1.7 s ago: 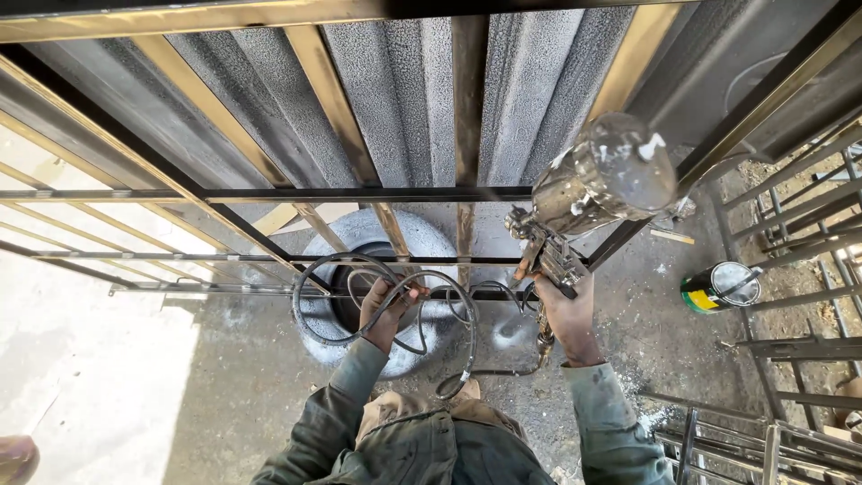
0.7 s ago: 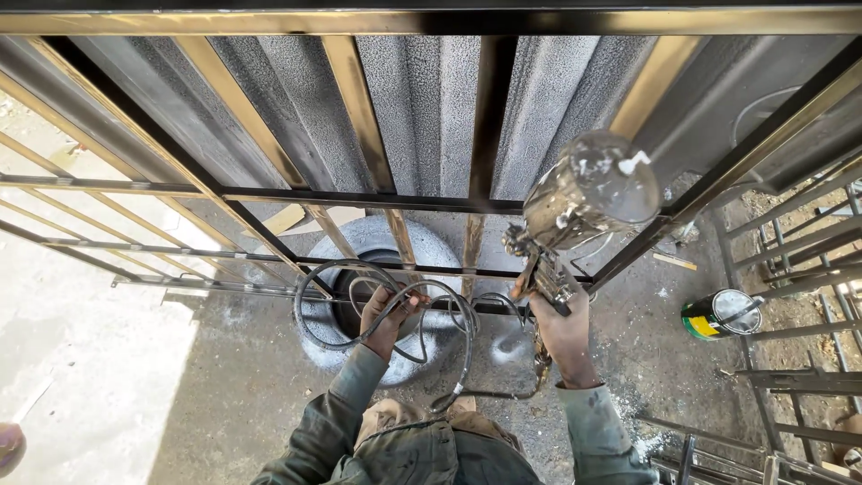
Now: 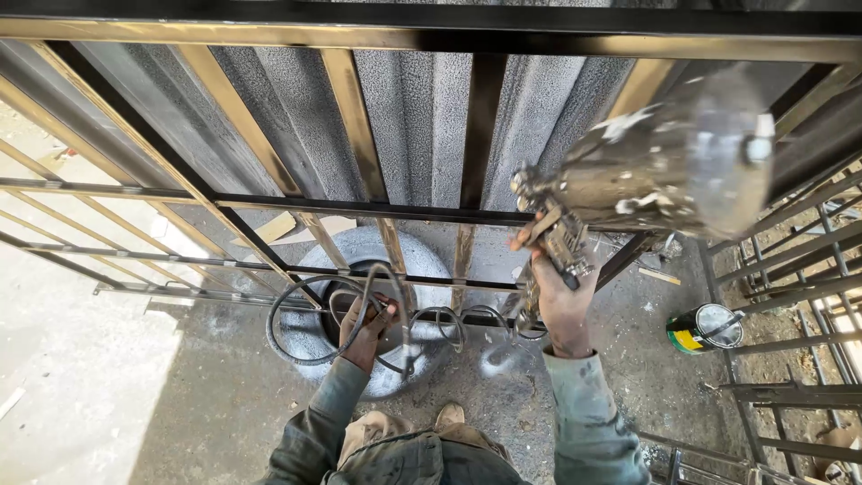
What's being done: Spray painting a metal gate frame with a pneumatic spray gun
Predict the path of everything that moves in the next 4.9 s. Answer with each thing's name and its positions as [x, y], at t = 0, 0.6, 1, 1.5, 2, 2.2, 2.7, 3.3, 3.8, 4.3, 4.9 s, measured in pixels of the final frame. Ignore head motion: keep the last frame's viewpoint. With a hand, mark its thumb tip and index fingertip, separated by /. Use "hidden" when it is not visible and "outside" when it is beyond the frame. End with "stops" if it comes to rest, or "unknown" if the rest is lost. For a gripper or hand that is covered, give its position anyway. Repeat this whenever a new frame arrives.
metal spray gun with paint cup: [613, 189] [608, 202] [604, 210] [575, 223] [555, 223] [590, 199] [660, 164] [688, 187] [655, 181] [488, 119] [443, 206]
black coiled air hose: [366, 307] [377, 311] [372, 312] [385, 315] [381, 315] [377, 314] [367, 313] [374, 307] [364, 304] [289, 319] [232, 288]
left hand: [393, 307]/[387, 300] [402, 309]/[396, 304] [398, 309]/[393, 304] [411, 311]/[404, 305] [405, 313]/[399, 306] [405, 311]/[399, 305] [399, 305]/[394, 300] [404, 304]/[397, 297] [396, 297]/[396, 292] [326, 301]/[324, 297] [275, 278]/[276, 274]
right hand: [530, 253]/[539, 218] [548, 277]/[553, 243] [555, 290]/[561, 262] [531, 291]/[529, 270] [522, 295]/[520, 272] [535, 274]/[539, 243] [545, 237]/[560, 195] [570, 254]/[597, 213] [544, 256]/[562, 209] [403, 238]/[402, 190] [354, 270]/[366, 232]

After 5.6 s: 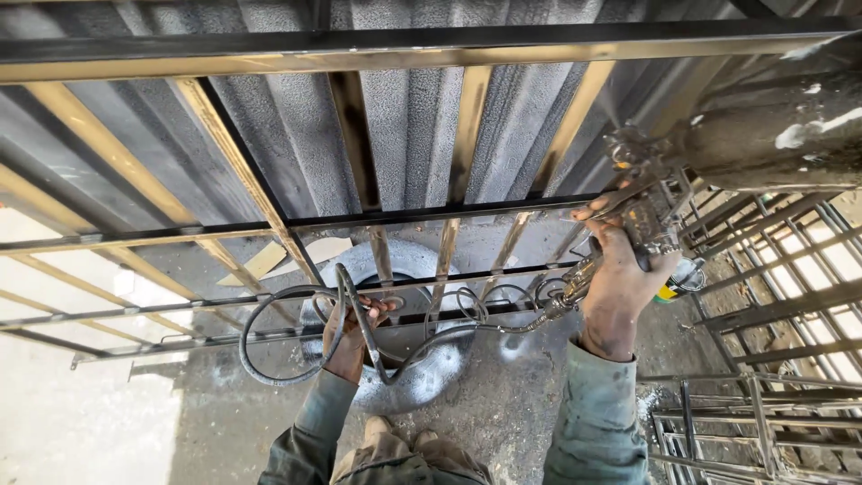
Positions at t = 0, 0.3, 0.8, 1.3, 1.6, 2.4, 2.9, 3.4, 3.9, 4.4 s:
metal spray gun with paint cup: [700, 162] [634, 149] [473, 142] [471, 143] [414, 140] [450, 125] [376, 108] [173, 90] [207, 71] [19, 15]
black coiled air hose: [350, 313] [327, 339] [244, 301] [252, 286] [270, 283] [243, 291] [241, 291] [215, 295] [207, 293] [183, 300]
left hand: [377, 308]/[371, 301] [359, 323]/[351, 317] [290, 303]/[289, 296] [284, 299]/[288, 283] [308, 294]/[311, 282] [260, 309]/[273, 293] [256, 310]/[261, 294] [238, 309]/[240, 296] [220, 307]/[225, 297] [207, 316]/[210, 302]
right hand: [603, 228]/[624, 196] [545, 234]/[562, 192] [386, 244]/[388, 200] [386, 231]/[397, 190] [339, 228]/[363, 176] [405, 207]/[413, 158] [356, 150]/[347, 144] [163, 160]/[158, 114] [206, 120]/[193, 96] [35, 91]/[29, 48]

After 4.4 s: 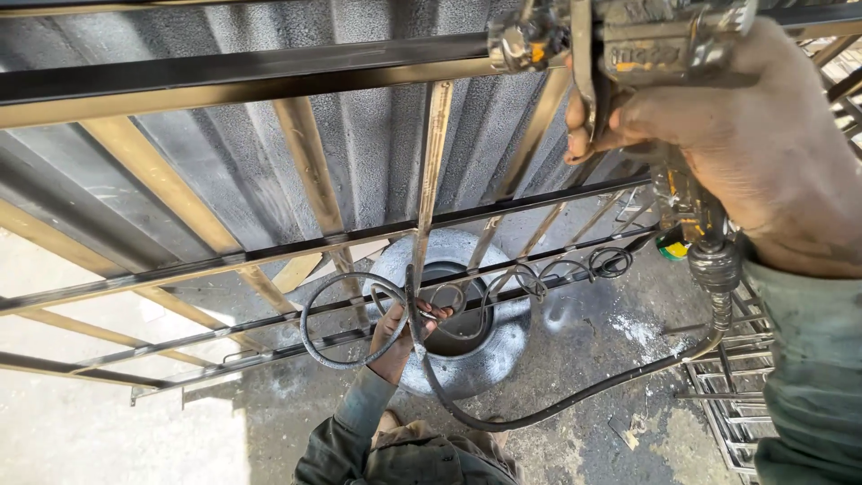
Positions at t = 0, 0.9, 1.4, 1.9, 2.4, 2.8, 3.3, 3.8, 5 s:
metal spray gun with paint cup: [646, 47] outside outside outside outside outside outside outside outside
black coiled air hose: [404, 313] [397, 306] [288, 398] [305, 349] [180, 337] [192, 328] [219, 319] [197, 328] [167, 362]
left hand: [434, 324]/[431, 310] [369, 293]/[359, 287] [119, 407]/[124, 407] [178, 353]/[209, 353] [43, 312]/[80, 343] [64, 288]/[99, 316] [87, 277]/[123, 304] [75, 290]/[115, 314] [42, 342]/[87, 353]
right hand: [614, 119]/[577, 76] outside [643, 12]/outside [647, 13]/[610, 24] [432, 27]/[389, 15] [588, 53]/[559, 62] [661, 64]/[633, 74] [374, 44]/[353, 86] [260, 74]/[245, 113]

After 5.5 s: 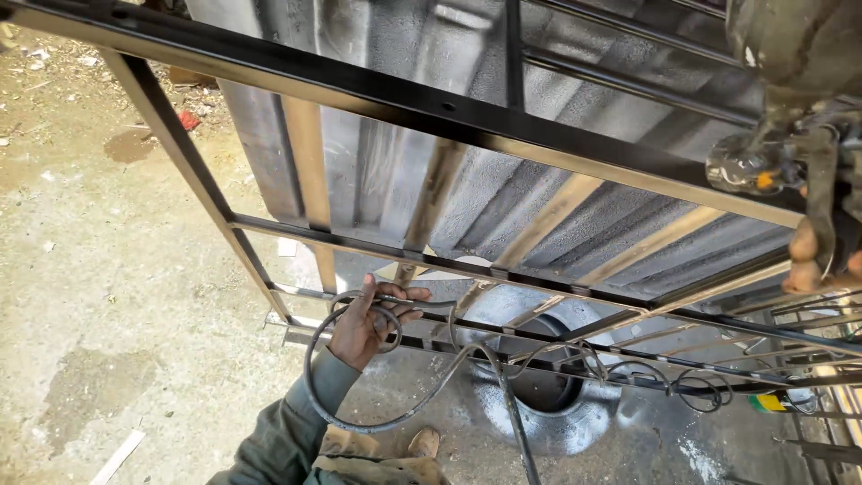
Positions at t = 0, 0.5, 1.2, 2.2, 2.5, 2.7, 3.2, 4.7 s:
metal spray gun with paint cup: [801, 135] [626, 84] outside [661, 224] [655, 296] [596, 301] [557, 291] [495, 311]
black coiled air hose: [431, 344] [339, 317] [292, 352] [324, 332] [315, 324] [309, 323] [302, 326] [314, 338]
left hand: [368, 278]/[399, 299] [313, 253]/[346, 271] [308, 284]/[347, 297] [308, 278]/[336, 291] [294, 276]/[313, 287] [287, 276]/[305, 288] [283, 276]/[296, 289] [311, 283]/[321, 297]

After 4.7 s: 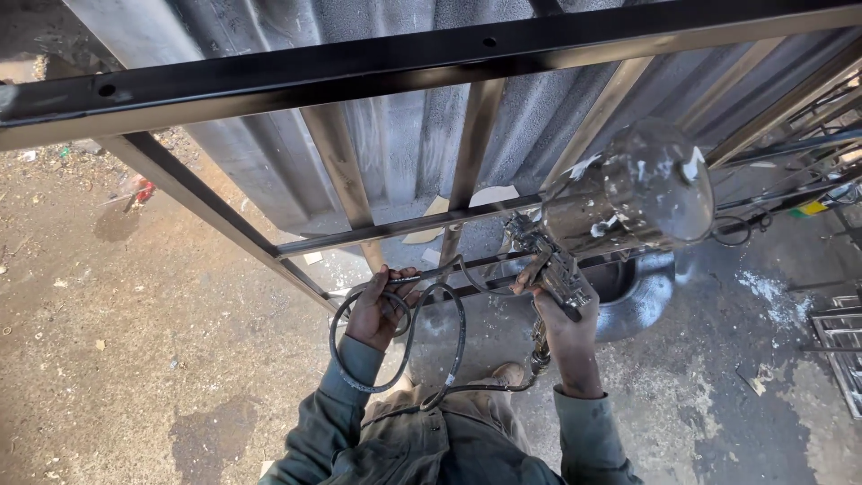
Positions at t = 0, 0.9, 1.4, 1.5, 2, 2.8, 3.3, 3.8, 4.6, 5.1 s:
metal spray gun with paint cup: [593, 222] [607, 196] [586, 201] [569, 205] [539, 213] [398, 246] [388, 193] [399, 212] [485, 189] [543, 154]
black coiled air hose: [411, 317] [426, 333] [456, 367] [449, 367] [394, 362] [357, 343] [358, 339] [360, 341] [358, 359] [358, 363]
left hand: [384, 269]/[399, 277] [398, 284]/[414, 291] [425, 322]/[437, 327] [418, 324]/[429, 329] [354, 320]/[364, 322] [334, 305]/[344, 308] [336, 305]/[345, 311] [338, 307]/[347, 312] [338, 317]/[346, 321] [332, 322]/[340, 328]
right hand: [532, 289]/[535, 265] [554, 284]/[555, 262] [563, 288]/[557, 267] [552, 290]/[546, 269] [521, 296]/[517, 272] [437, 318]/[443, 279] [445, 274]/[451, 221] [448, 280]/[456, 235] [437, 277]/[445, 244] [464, 250]/[464, 212]

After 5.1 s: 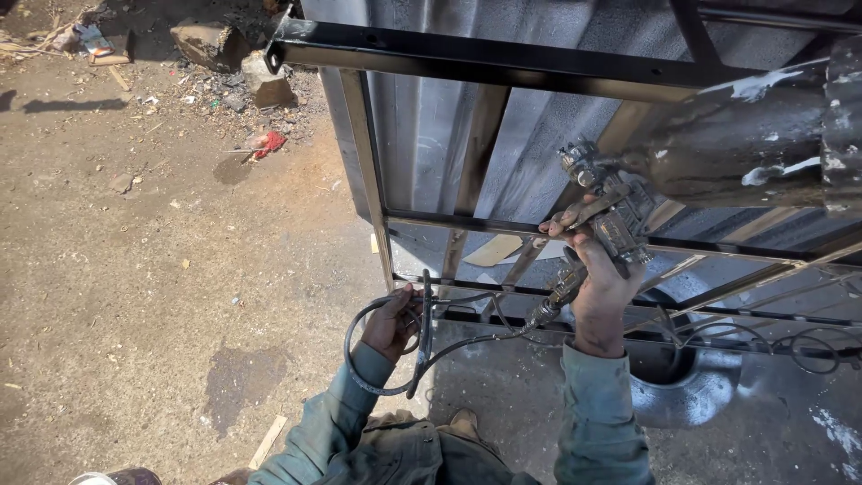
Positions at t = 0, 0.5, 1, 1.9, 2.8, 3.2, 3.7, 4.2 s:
metal spray gun with paint cup: [673, 168] [580, 221] [569, 214] [622, 197] [575, 197] [630, 174] [561, 219] [644, 206]
right hand: [574, 235]/[583, 204] [527, 283]/[535, 264] [527, 283]/[531, 258] [544, 265]/[555, 232] [522, 265]/[525, 235] [544, 241]/[555, 202] [515, 285]/[517, 258] [553, 261]/[561, 230]

